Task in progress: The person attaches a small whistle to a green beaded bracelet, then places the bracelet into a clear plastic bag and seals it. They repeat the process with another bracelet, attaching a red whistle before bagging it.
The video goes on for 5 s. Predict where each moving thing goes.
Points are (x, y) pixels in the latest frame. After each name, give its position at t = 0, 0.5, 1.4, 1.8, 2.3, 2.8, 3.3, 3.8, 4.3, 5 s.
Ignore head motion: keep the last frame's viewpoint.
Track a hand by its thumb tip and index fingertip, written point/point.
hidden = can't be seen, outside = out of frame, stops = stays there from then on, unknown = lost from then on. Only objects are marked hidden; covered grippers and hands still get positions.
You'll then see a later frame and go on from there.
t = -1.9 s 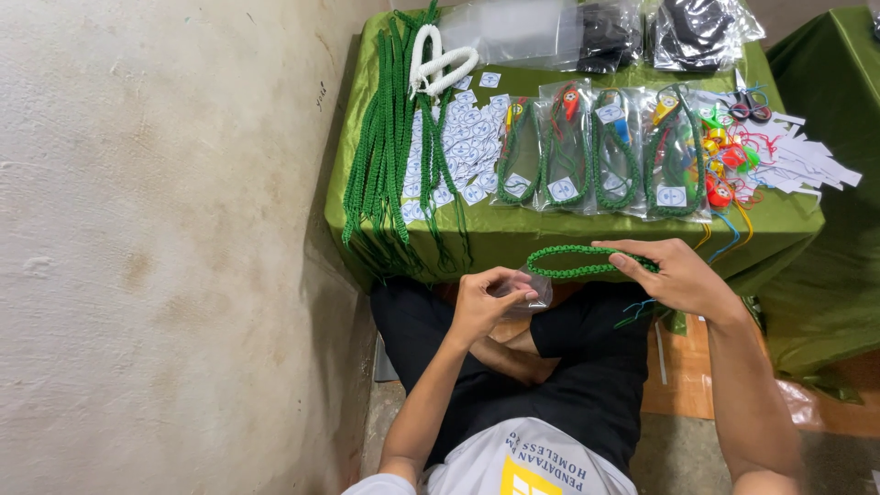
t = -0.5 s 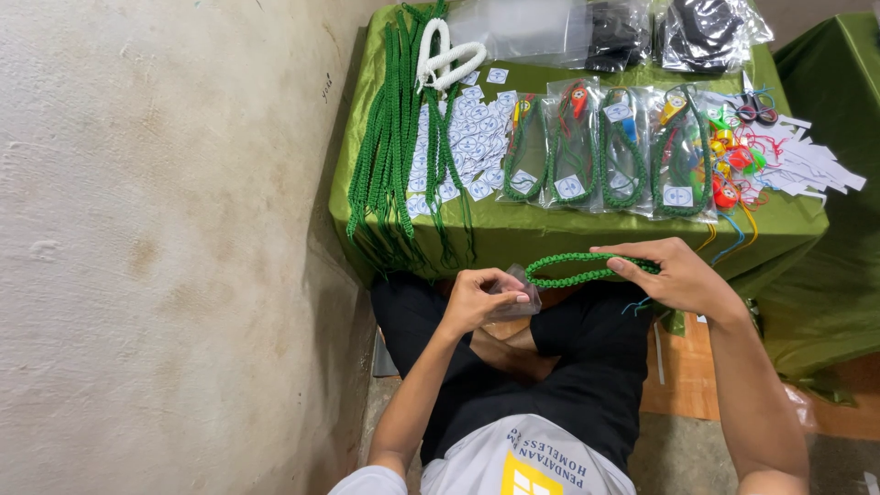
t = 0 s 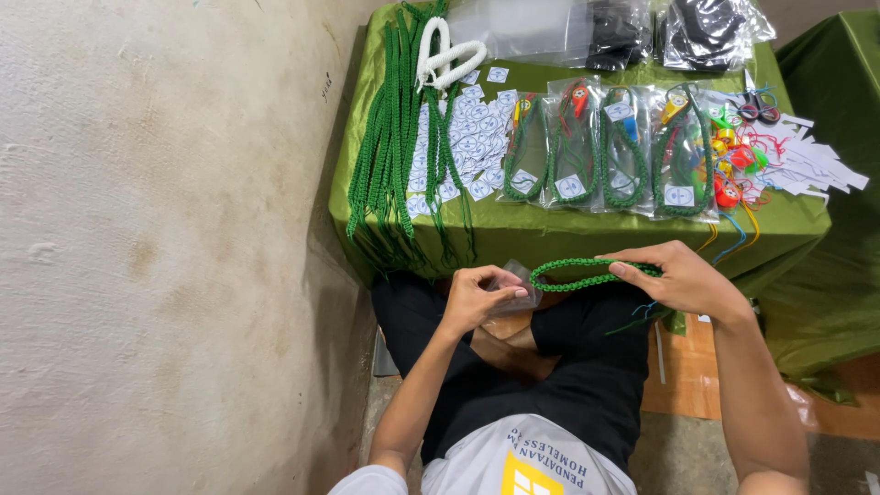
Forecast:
green braided lanyard with green whistle: (594, 272) (596, 268) (590, 274) (588, 272) (587, 273) (585, 283) (560, 309) (560, 318) (552, 292) (544, 298)
clear plastic bag: (513, 290) (517, 289) (515, 302) (511, 308) (511, 311) (512, 311) (533, 323) (547, 335) (534, 327) (536, 317)
left hand: (523, 294)/(519, 285) (520, 296)/(518, 285) (520, 303)/(519, 289) (520, 306)/(521, 291) (515, 307)/(517, 295) (519, 307)/(522, 293) (542, 318)/(545, 306) (551, 334)/(552, 321) (546, 316)/(544, 307) (543, 298)/(546, 288)
right hand: (616, 271)/(608, 261) (620, 269)/(617, 261) (610, 271)/(602, 258) (609, 271)/(604, 258) (607, 273)/(604, 259) (602, 282)/(591, 269) (567, 304)/(560, 293) (592, 334)/(554, 296) (582, 277)/(576, 260) (561, 291)/(549, 266)

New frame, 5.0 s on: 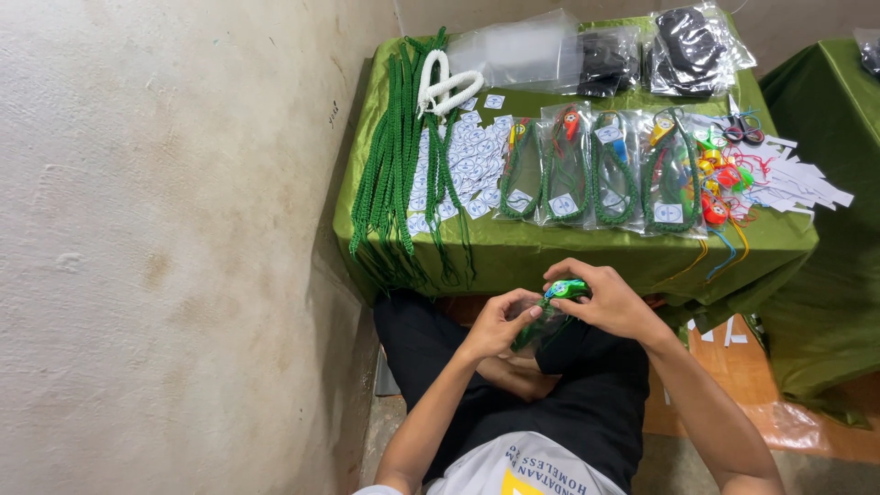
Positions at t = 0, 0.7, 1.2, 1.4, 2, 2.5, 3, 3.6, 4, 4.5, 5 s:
green braided lanyard with green whistle: (542, 311) (541, 318) (533, 327) (530, 334) (527, 326) stops
left hand: (541, 311)/(545, 302) (549, 320)/(553, 301) (554, 316)/(555, 298) (553, 315)/(552, 298) (547, 309)/(551, 293) (555, 323)/(553, 285) (557, 331)/(552, 289) (550, 347)/(554, 295) (555, 349)/(556, 293) (550, 341)/(547, 290) (548, 341)/(546, 287)
right hand: (558, 303)/(546, 279) (558, 298)/(551, 272) (558, 296)/(549, 297) (554, 307)/(545, 299) (549, 301)/(551, 290) (551, 289)/(545, 287) (551, 290)/(546, 292) (588, 289)/(578, 285) (571, 269)/(558, 267) (542, 284)/(523, 287) (562, 332)/(536, 299)

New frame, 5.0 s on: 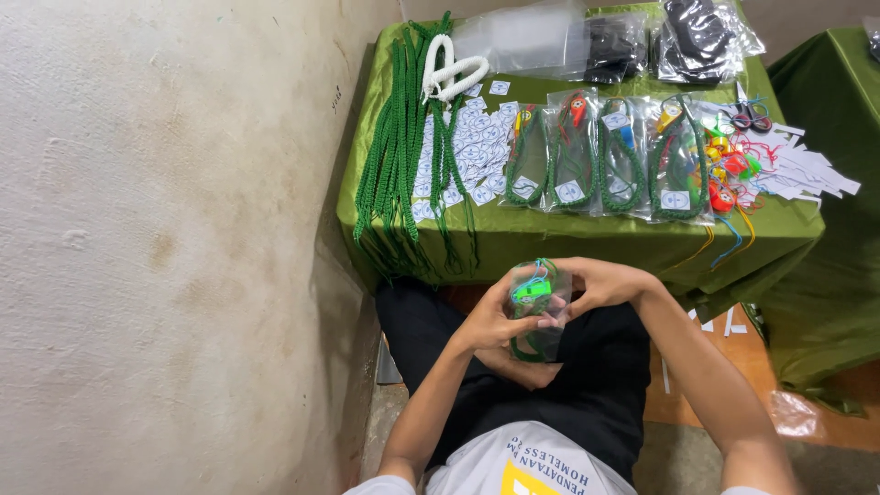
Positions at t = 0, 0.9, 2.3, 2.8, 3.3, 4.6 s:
clear plastic bag: (538, 313) (543, 315) (540, 311) (540, 310) (535, 313) (536, 290)
left hand: (549, 327)/(548, 273) (549, 331)/(551, 279) (545, 326)/(550, 272) (547, 326)/(549, 272) (549, 327)/(546, 272) (545, 307)/(555, 283)
right hand: (563, 320)/(536, 287) (594, 244)/(579, 231) (547, 251)/(534, 241) (548, 267)/(535, 263) (547, 284)/(548, 293) (574, 272)/(541, 200)

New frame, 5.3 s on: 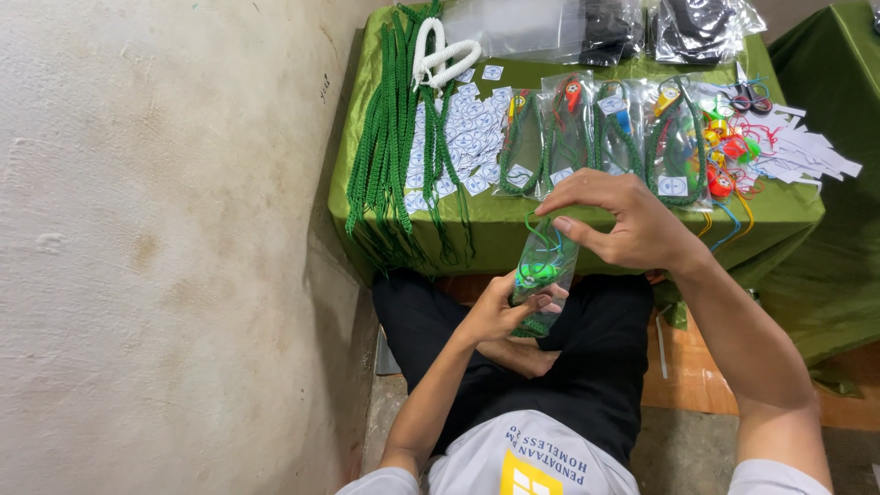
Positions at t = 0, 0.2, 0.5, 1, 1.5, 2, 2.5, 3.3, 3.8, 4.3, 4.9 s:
left hand: (556, 299)/(559, 289) (558, 302)/(557, 294) (547, 296)/(551, 288) (552, 299)/(553, 282) (542, 314)/(527, 240) (539, 313)/(528, 246) (544, 311)/(540, 258) (545, 301)/(548, 272) (550, 316)/(543, 255) (544, 300)/(545, 279) (535, 289)/(541, 271)
right hand: (560, 220)/(540, 215) (560, 210)/(525, 196) (569, 235)/(548, 246) (549, 263)/(547, 258) (555, 271)/(548, 270) (549, 264)/(545, 264) (555, 256)/(549, 256) (543, 269)/(541, 268) (550, 273)/(554, 271) (544, 243)/(535, 177) (529, 262)/(527, 255)

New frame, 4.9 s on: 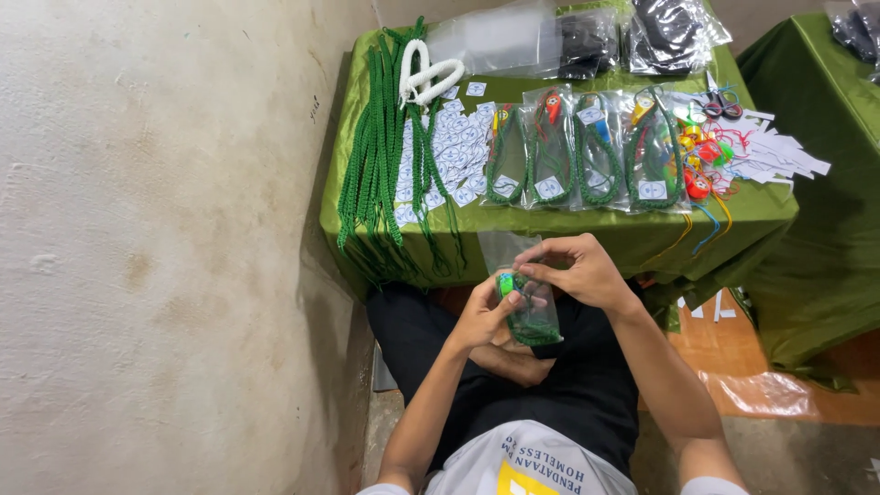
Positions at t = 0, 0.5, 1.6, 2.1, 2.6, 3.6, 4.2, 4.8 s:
green braided lanyard with green whistle: (529, 307) (523, 298) (506, 326) (504, 332) (458, 331) (499, 312) (504, 305) (504, 305)
clear plastic bag: (521, 290) (523, 277) (503, 298) (505, 313) (458, 313) (509, 293) (514, 285) (517, 285)
small white logo label: (463, 195) (463, 195) (463, 195) (463, 195) (465, 214) (557, 183) (546, 197) (542, 223)
left hand: (528, 297)/(534, 279) (518, 273)/(525, 259) (478, 270)/(501, 271) (501, 316)/(498, 277) (457, 325)/(455, 285) (504, 311)/(511, 267) (506, 305)/(516, 264) (509, 308)/(519, 263)
right hand: (522, 270)/(520, 264) (545, 242)/(532, 241) (649, 195)/(650, 184) (493, 190)/(486, 180) (468, 238)/(471, 221) (568, 200)/(565, 199) (558, 213)/(557, 204) (559, 216)/(551, 219)

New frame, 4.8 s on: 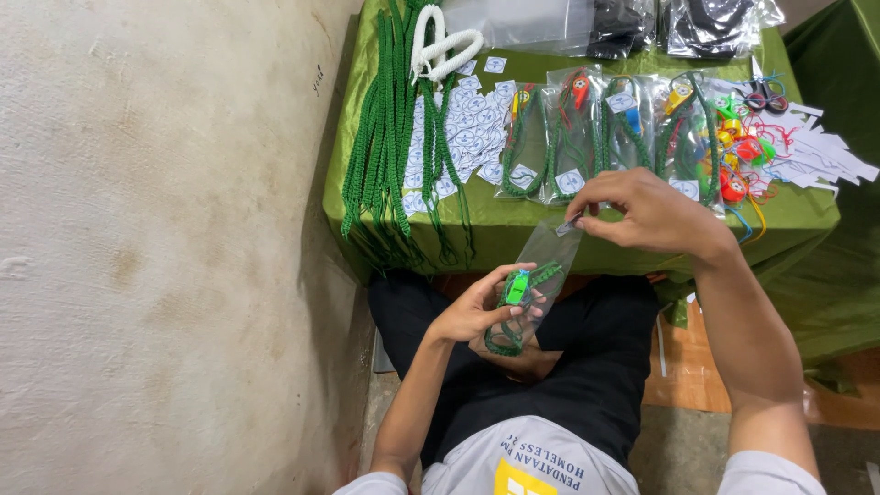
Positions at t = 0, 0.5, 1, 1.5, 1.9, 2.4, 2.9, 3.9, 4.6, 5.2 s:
green braided lanyard with green whistle: (516, 308) (519, 310) (515, 318) (517, 309) (517, 307) (519, 299) (532, 288) (536, 280) (533, 293) (533, 303)
clear plastic bag: (531, 287) (535, 291) (531, 298) (533, 289) (527, 282) (526, 277) (534, 270) (539, 257) (533, 284) (533, 303)
small white logo label: (567, 227) (565, 240) (553, 279) (543, 273) (527, 267) (519, 265) (524, 271) (531, 271) (531, 277) (530, 263)
left hand: (522, 311)/(534, 264) (524, 313)/(539, 267) (527, 316)/(544, 270) (528, 311)/(540, 265) (524, 306)/(530, 257) (522, 302)/(526, 247) (520, 273)/(527, 255) (522, 263)/(529, 246) (527, 272)/(522, 269) (527, 261)/(524, 252)
right hand: (586, 220)/(576, 222) (579, 231)/(575, 230) (558, 275)/(554, 272) (547, 265)/(540, 263) (546, 207)/(543, 260) (558, 239)/(567, 179) (549, 259)/(553, 250) (555, 274)/(561, 253) (557, 274)/(559, 264) (531, 279)/(538, 261)

